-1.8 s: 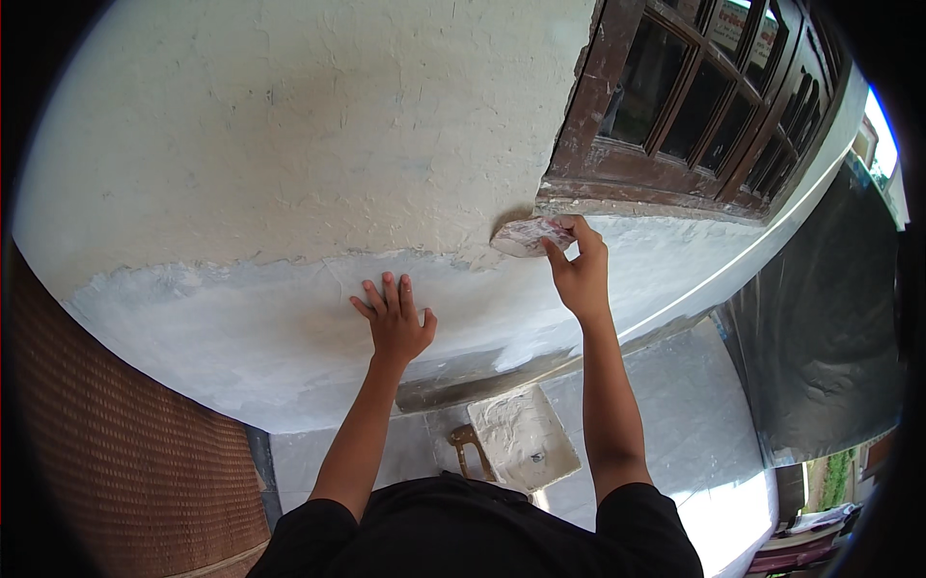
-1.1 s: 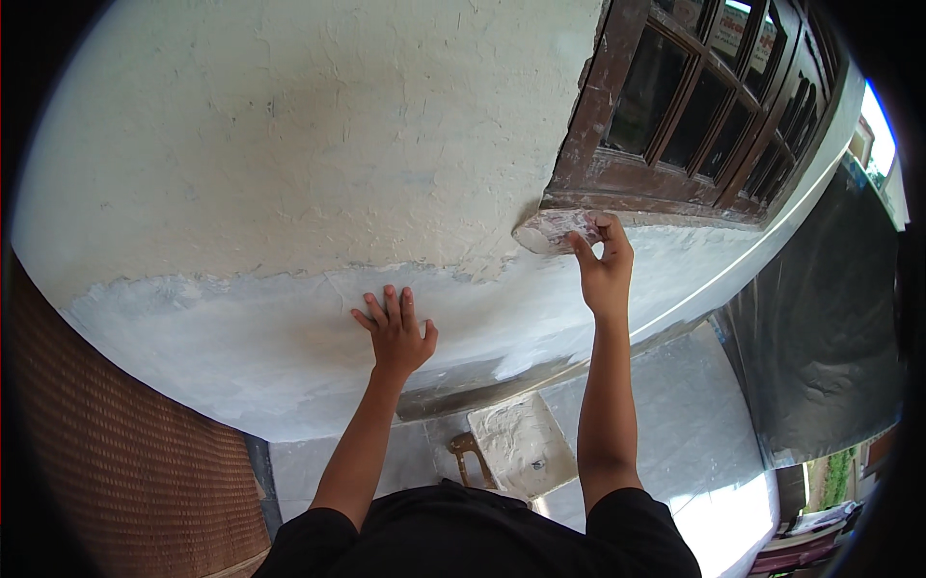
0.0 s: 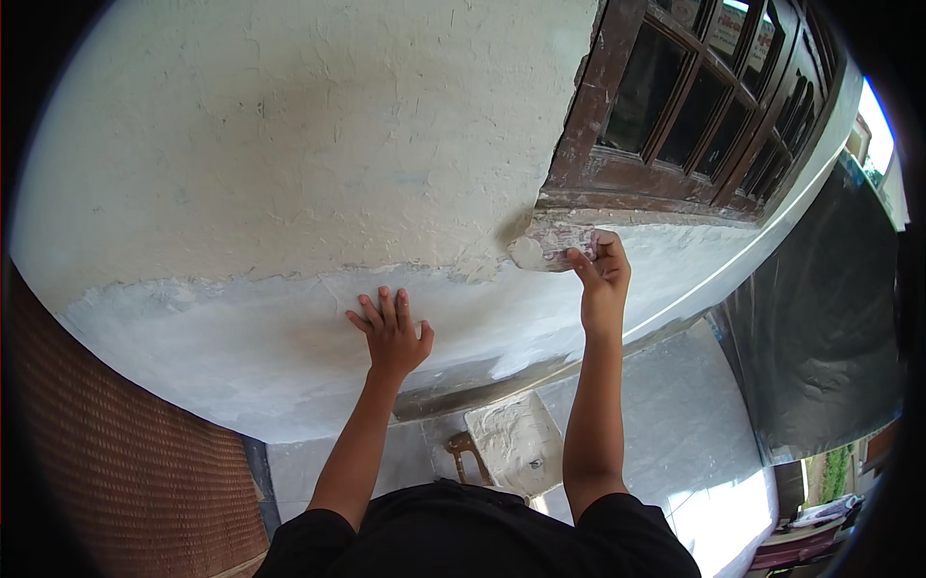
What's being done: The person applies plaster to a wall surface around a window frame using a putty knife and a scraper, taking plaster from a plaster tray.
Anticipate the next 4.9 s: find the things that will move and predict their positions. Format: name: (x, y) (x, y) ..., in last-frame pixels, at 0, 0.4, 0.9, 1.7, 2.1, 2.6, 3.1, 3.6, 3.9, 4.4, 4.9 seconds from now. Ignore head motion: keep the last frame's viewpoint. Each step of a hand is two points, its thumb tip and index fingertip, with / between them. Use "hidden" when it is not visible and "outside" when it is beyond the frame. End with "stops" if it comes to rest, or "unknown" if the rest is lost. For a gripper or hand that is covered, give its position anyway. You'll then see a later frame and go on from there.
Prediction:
plaster-smeared flat scraper: (554, 249) (562, 247) (540, 246) (550, 317) (542, 377) (534, 422) (524, 433) (534, 425) (527, 431) stops
left hand: (422, 320)/(398, 290) (421, 321)/(396, 291) (422, 319)/(396, 289) (424, 332)/(400, 293) (459, 405)/(469, 377) (469, 460)/(477, 447) (465, 469)/(472, 456) (475, 470)/(481, 455) (469, 469)/(475, 456) (465, 474)/(472, 461) (463, 477)/(468, 465)
right hand: (567, 252)/(582, 242) (577, 256)/(593, 248) (556, 256)/(570, 248) (564, 320)/(574, 318) (559, 372)/(563, 373) (539, 422)/(544, 423) (529, 437)/(534, 438) (540, 426)/(546, 430) (532, 432)/(539, 435) stops

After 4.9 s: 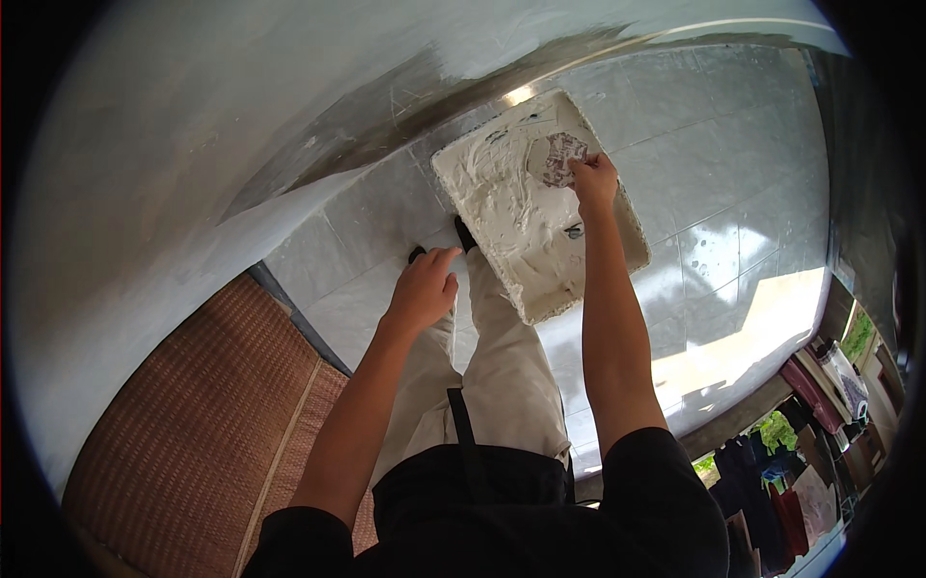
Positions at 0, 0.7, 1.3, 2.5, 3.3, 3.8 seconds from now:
plaster-smeared flat scraper: (558, 159) (445, 129) hidden hidden hidden (62, 182)
left hand: (451, 277)/(455, 251) (397, 252)/(390, 212) (198, 255)/(154, 201) (123, 273)/(92, 244) (133, 264)/(103, 237) (133, 265)/(104, 236)
right hand: (569, 161)/(579, 165) (490, 166)/(492, 112) unknown

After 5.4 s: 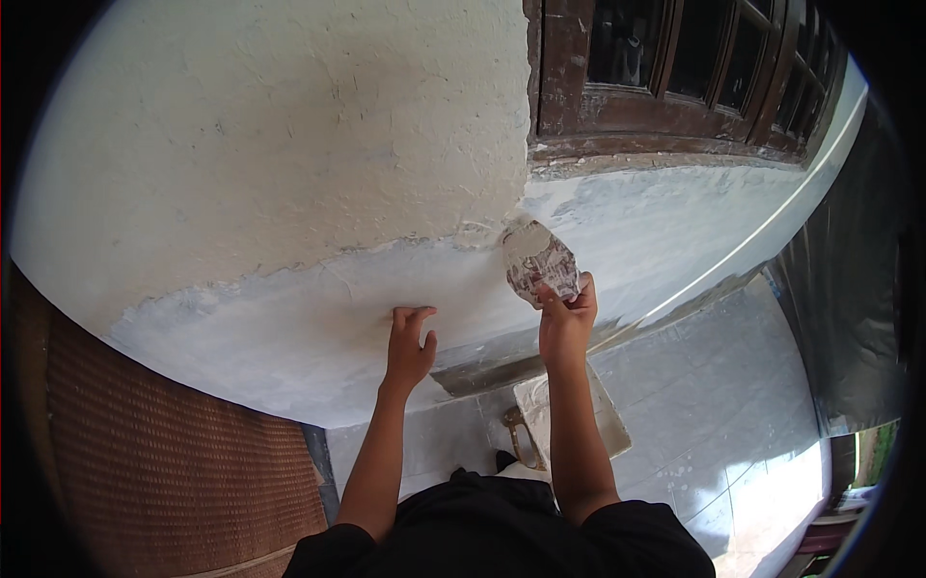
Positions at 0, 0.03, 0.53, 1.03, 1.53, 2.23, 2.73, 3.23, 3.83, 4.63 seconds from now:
plaster-smeared flat scraper: (540, 262) (538, 261) (525, 246) (530, 262) (520, 228) (504, 194) (483, 219) (518, 209) (521, 206) (499, 216)
right hand: (535, 288)/(554, 291) (540, 284)/(561, 284) (534, 258)/(562, 267) (538, 275)/(570, 283) (546, 235)/(548, 207) (530, 197)/(519, 168) (515, 215)/(506, 186) (535, 216)/(537, 191) (541, 212)/(546, 185) (527, 216)/(528, 188)

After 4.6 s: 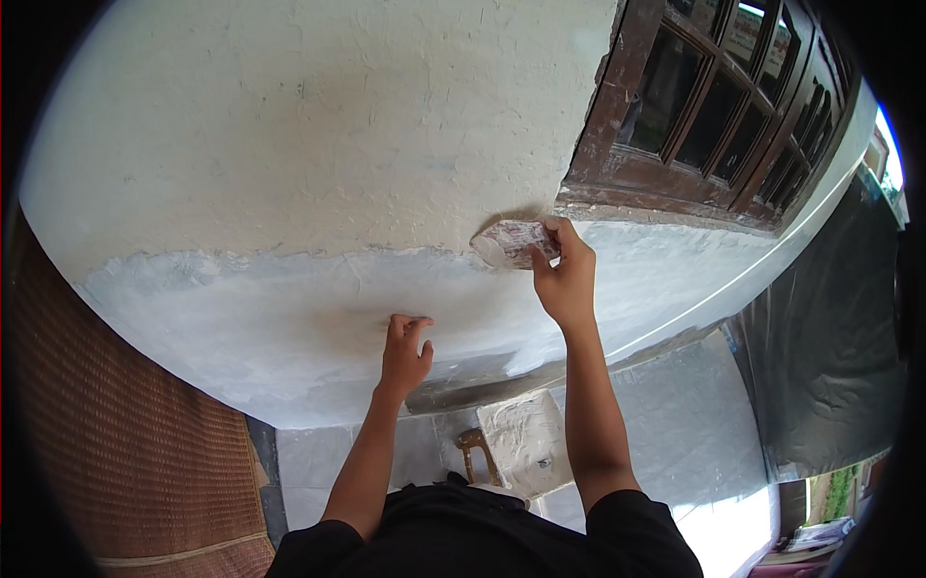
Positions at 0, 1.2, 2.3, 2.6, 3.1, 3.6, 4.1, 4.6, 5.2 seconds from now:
plaster-smeared flat scraper: (515, 243) (535, 239) (516, 247) (511, 247) (549, 246) (543, 252) (556, 303) (551, 376) (543, 426)
left hand: (426, 345)/(431, 323) (426, 346)/(431, 325) (427, 345)/(431, 323) (427, 345)/(431, 323) (427, 345)/(431, 323) (425, 346)/(431, 323) (438, 361)/(442, 342) (482, 426)/(489, 412) (491, 443)/(496, 430)
right hand: (539, 246)/(547, 223) (550, 243)/(552, 223) (541, 245)/(538, 221) (539, 245)/(538, 223) (564, 254)/(572, 233) (557, 258)/(571, 244) (572, 310)/(584, 297) (567, 378)/(573, 371) (549, 427)/(554, 428)

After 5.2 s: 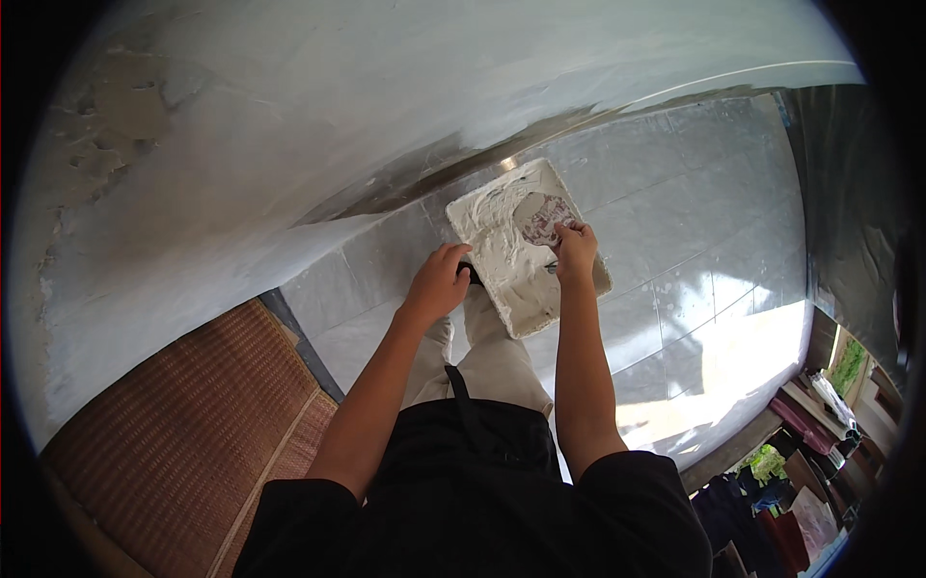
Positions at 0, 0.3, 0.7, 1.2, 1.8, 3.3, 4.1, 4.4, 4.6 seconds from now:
plaster-smeared flat scraper: (544, 220) (542, 220) (527, 201) (516, 200) (512, 199) (516, 204) (511, 205) (418, 183) (309, 216)
left hand: (464, 271)/(468, 248) (464, 282)/(468, 260) (454, 287)/(459, 267) (446, 292)/(450, 274) (442, 292)/(445, 275) (433, 298)/(435, 282) (449, 274)/(450, 247) (420, 274)/(417, 244) (399, 271)/(394, 238)
right hand: (553, 220)/(561, 220) (546, 224)/(557, 227) (530, 209)/(541, 214) (520, 205)/(529, 211) (518, 205)/(528, 210) (527, 210)/(534, 212) (527, 240)/(523, 195) (439, 237)/(439, 210) (335, 262)/(356, 282)

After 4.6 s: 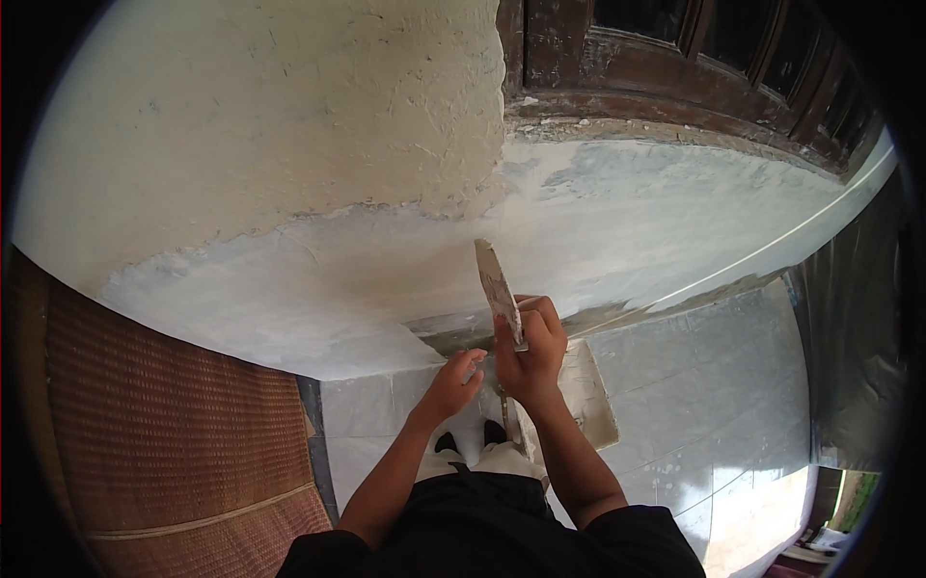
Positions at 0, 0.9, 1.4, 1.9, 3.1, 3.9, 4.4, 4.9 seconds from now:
plaster-smeared flat scraper: (499, 293) (449, 222) (470, 263) (499, 257) (539, 190) (522, 249) (463, 198) (483, 178)
left hand: (480, 374)/(483, 353) (437, 360)/(440, 342) (445, 358)/(451, 342) (459, 358)/(466, 342) stops
right hand: (498, 319)/(510, 328) (422, 257)/(420, 265) (456, 297)/(458, 314) (505, 279)/(509, 274) (511, 227)/(508, 220) (551, 269)/(566, 270) (497, 200)/(507, 198) (514, 184)/(531, 195)

